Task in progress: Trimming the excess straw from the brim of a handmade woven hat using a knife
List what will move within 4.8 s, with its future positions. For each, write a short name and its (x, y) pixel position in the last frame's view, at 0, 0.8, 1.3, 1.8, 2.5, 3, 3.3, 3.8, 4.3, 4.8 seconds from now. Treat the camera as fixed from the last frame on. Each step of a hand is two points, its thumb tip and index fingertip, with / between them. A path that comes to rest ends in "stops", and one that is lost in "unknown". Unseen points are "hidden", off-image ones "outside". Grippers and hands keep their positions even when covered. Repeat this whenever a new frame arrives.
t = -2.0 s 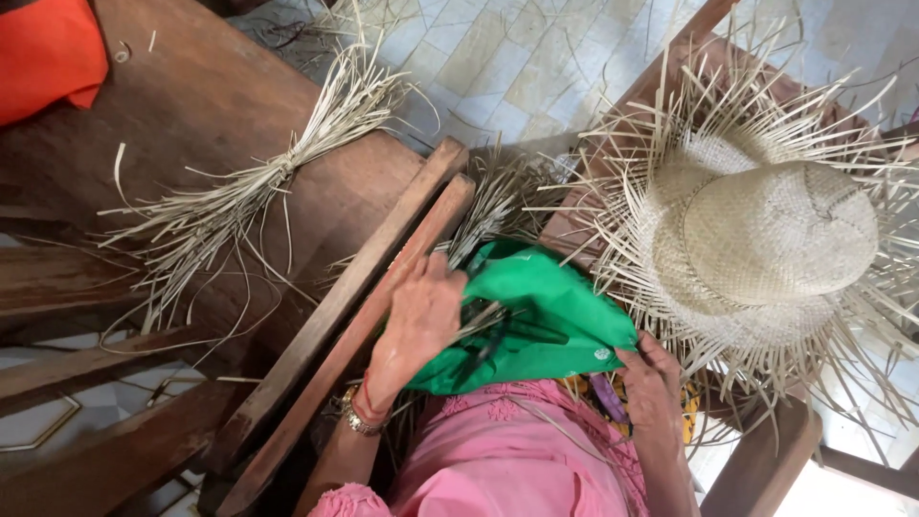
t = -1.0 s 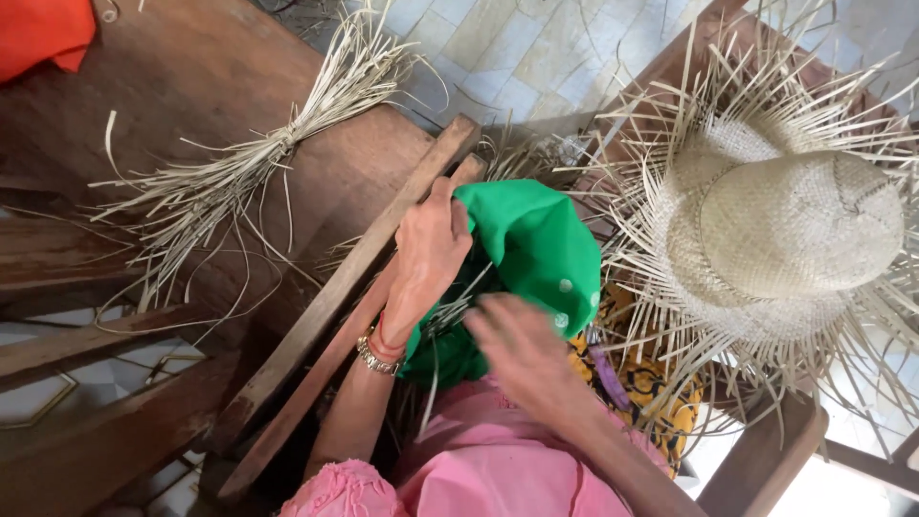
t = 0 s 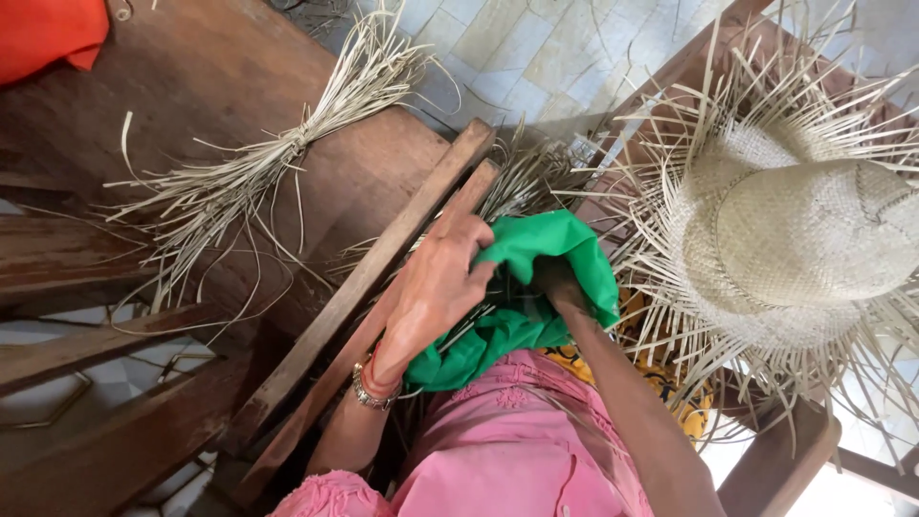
long straw strand: hidden hidden hidden hidden (434, 399) (434, 399) (413, 429) (453, 319) (596, 298) (198, 123)
left hand: (488, 264)/(485, 243) (521, 252)/(495, 233) (491, 217)/(474, 194) (472, 253)/(473, 217) (434, 205)/(439, 188) (456, 286)/(440, 237) (451, 280)/(447, 244) (469, 260)/(463, 245) (543, 318)/(545, 337) (228, 202)/(225, 200)
right hand: (505, 324)/(498, 308) (508, 377)/(496, 361) (516, 379)/(520, 379) (514, 409)/(508, 378) (523, 359)/(546, 374) (530, 367)/(533, 358) (446, 404)/(442, 388) (523, 315)/(517, 284) (702, 277)/(678, 273) (682, 301)/(664, 286)

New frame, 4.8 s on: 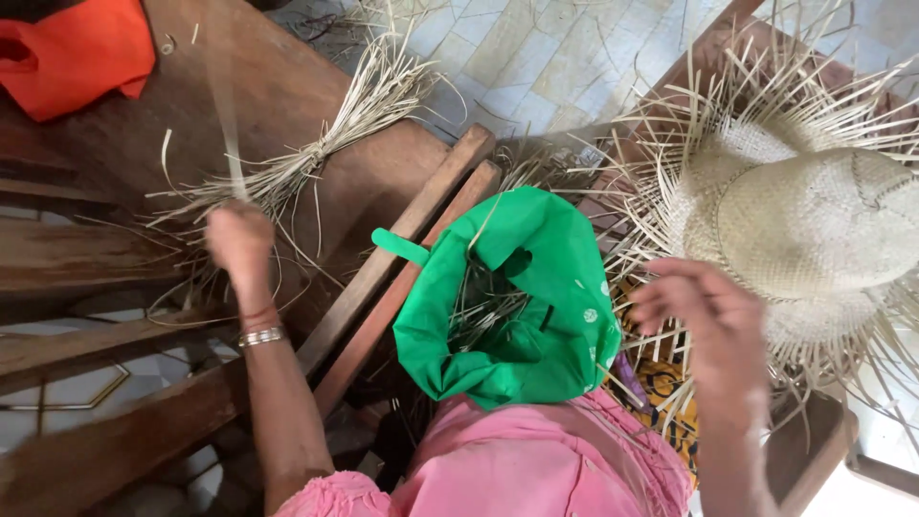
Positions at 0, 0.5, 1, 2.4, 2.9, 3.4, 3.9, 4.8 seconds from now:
purple-handled knife: (625, 371) (625, 371) (625, 371) (665, 368) (681, 430) (690, 424) (721, 456) (776, 213)
long straw strand: (230, 136) (283, 93) (283, 93) hidden hidden hidden hidden hidden
left hand: (255, 207)/(252, 206) (455, 262)/(437, 252) (458, 240)/(455, 238) (667, 380)/(691, 371) (711, 420)/(688, 391) (683, 405)/(679, 372) (620, 341)/(615, 335) (726, 303)/(733, 245)
right hand: (666, 282)/(649, 270) (496, 279)/(491, 257) (472, 318)/(462, 301) (656, 388)/(662, 367) (680, 445)/(681, 410) (717, 460)/(708, 435) (725, 491)/(720, 466) (781, 237)/(761, 255)

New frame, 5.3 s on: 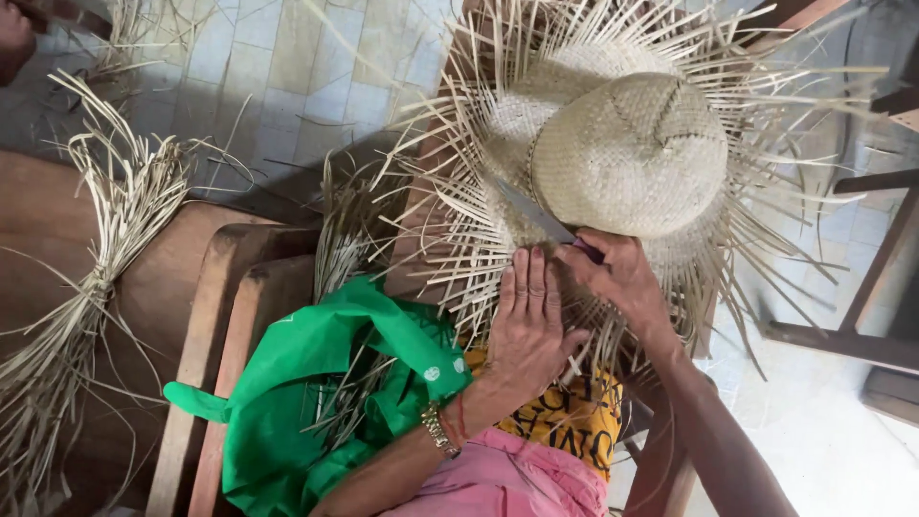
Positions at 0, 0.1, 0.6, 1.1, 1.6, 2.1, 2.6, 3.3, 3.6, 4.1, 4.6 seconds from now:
purple-handled knife: (543, 220) (544, 219) (552, 228) (549, 226) (542, 241) (541, 307) (532, 298) (526, 295) stops
left hand: (594, 332)/(550, 265) (591, 327)/(544, 263) (552, 327)/(505, 267) (576, 338)/(543, 279) (496, 287)/(482, 256) (491, 281)/(471, 259) (490, 279)/(472, 255) (480, 272)/(472, 254) (478, 272)/(472, 253) (477, 271)/(471, 258) (478, 271)/(469, 262)
right hand: (558, 249)/(576, 279) (562, 243)/(572, 271) (560, 254)/(574, 281) (558, 244)/(573, 268) (565, 277)/(558, 268) (599, 341)/(564, 303) (603, 347)/(550, 296) (590, 338)/(546, 298) (590, 342)/(545, 297) (577, 340)/(541, 299) (581, 337)/(542, 298)

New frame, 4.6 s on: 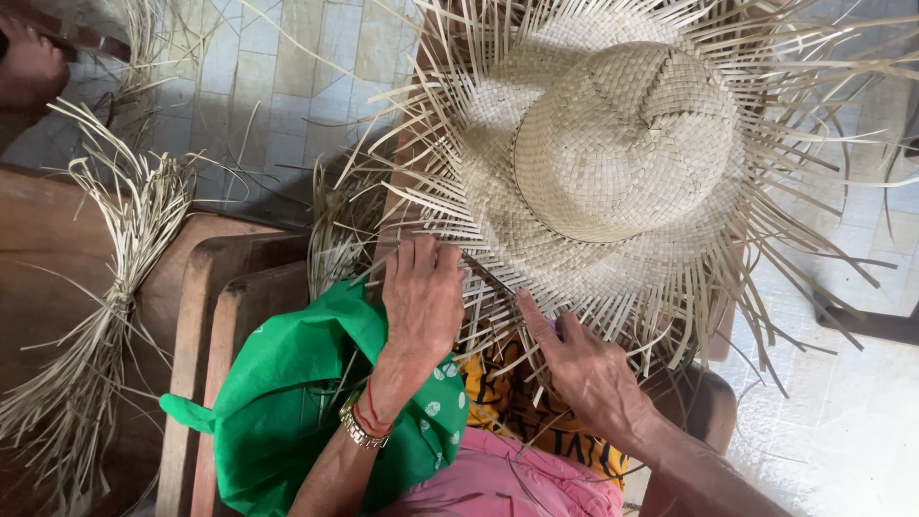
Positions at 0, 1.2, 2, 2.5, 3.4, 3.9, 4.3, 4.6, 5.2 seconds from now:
purple-handled knife: (511, 294) (513, 306) (514, 301) (522, 302) (563, 312) (549, 313) stops
left hand: (464, 270)/(450, 262) (434, 277)/(448, 274) (457, 269)/(447, 274) (488, 286)/(493, 290) (475, 340)/(472, 322) (482, 316)/(471, 299) (483, 309)/(478, 291) (487, 307)/(476, 289) (477, 302)/(467, 289)
right hand: (576, 339)/(527, 299) (570, 341)/(519, 293) (570, 346)/(520, 298) (573, 341)/(531, 301) (611, 353)/(580, 319) (609, 356)/(566, 319) (622, 352)/(573, 316) (611, 352)/(578, 317) (623, 355)/(572, 319)

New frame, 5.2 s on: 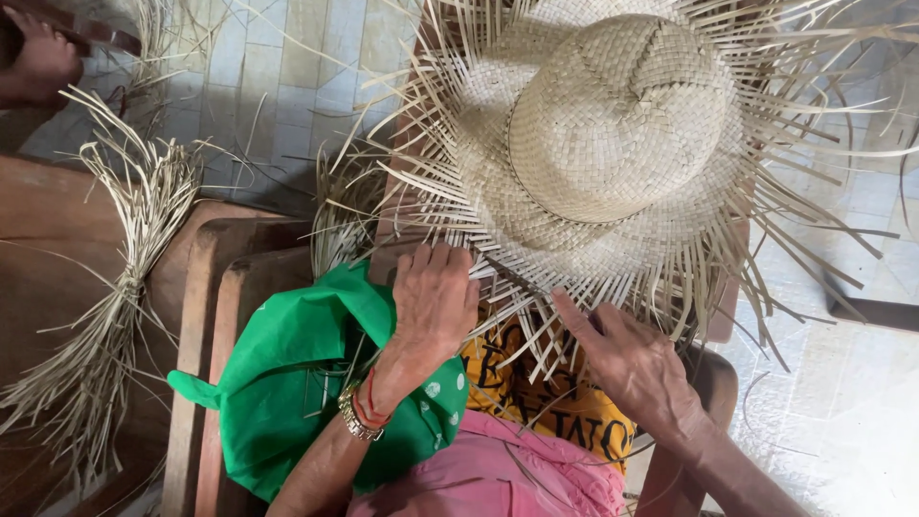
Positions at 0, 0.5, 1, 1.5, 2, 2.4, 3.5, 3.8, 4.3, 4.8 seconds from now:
small bunch of straw clippings: hidden hidden hidden hidden (473, 271) (473, 272) (471, 271) (471, 272) (428, 322) (383, 373)
left hand: (473, 282)/(462, 269) (463, 279)/(464, 270) (468, 280)/(468, 267) (472, 271)/(467, 271) (466, 274)/(460, 279) (467, 275)/(461, 279) (461, 276)/(458, 280) (466, 276)/(460, 284) (479, 279)/(474, 290) (366, 384)/(366, 387)
right hand: (617, 331)/(564, 294) (605, 309)/(553, 280) (600, 309)/(543, 284) (600, 308)/(547, 281) (576, 305)/(540, 290) (581, 301)/(541, 294) (584, 307)/(538, 284) (598, 317)/(540, 285) (597, 338)/(547, 296) (607, 335)/(556, 296)

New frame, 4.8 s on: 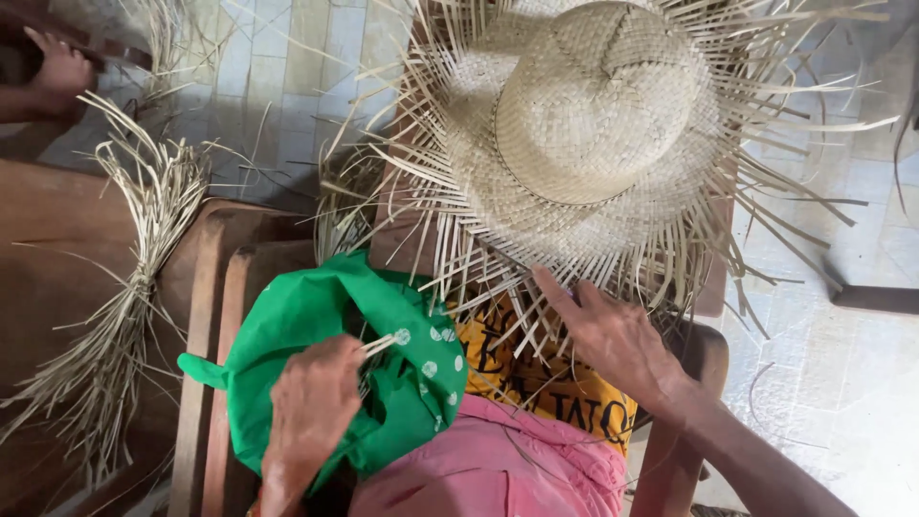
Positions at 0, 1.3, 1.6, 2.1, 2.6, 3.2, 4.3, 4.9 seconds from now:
purple-handled knife: (527, 269) (539, 268) (538, 272) (537, 272) (537, 266) (568, 268) (557, 268) (554, 270)
left hand: (362, 355)/(362, 359) (458, 263)/(462, 251) (465, 264)/(460, 254) (461, 265)/(470, 251) (432, 317)/(447, 338) (518, 296)/(503, 265) (474, 290)/(483, 274) (506, 271)/(490, 265)
right hand: (590, 303)/(540, 265) (597, 310)/(552, 269) (591, 311)/(548, 272) (586, 309)/(549, 269) (579, 284)/(556, 264) (608, 301)/(590, 271) (629, 305)/(574, 265) (628, 310)/(573, 275)

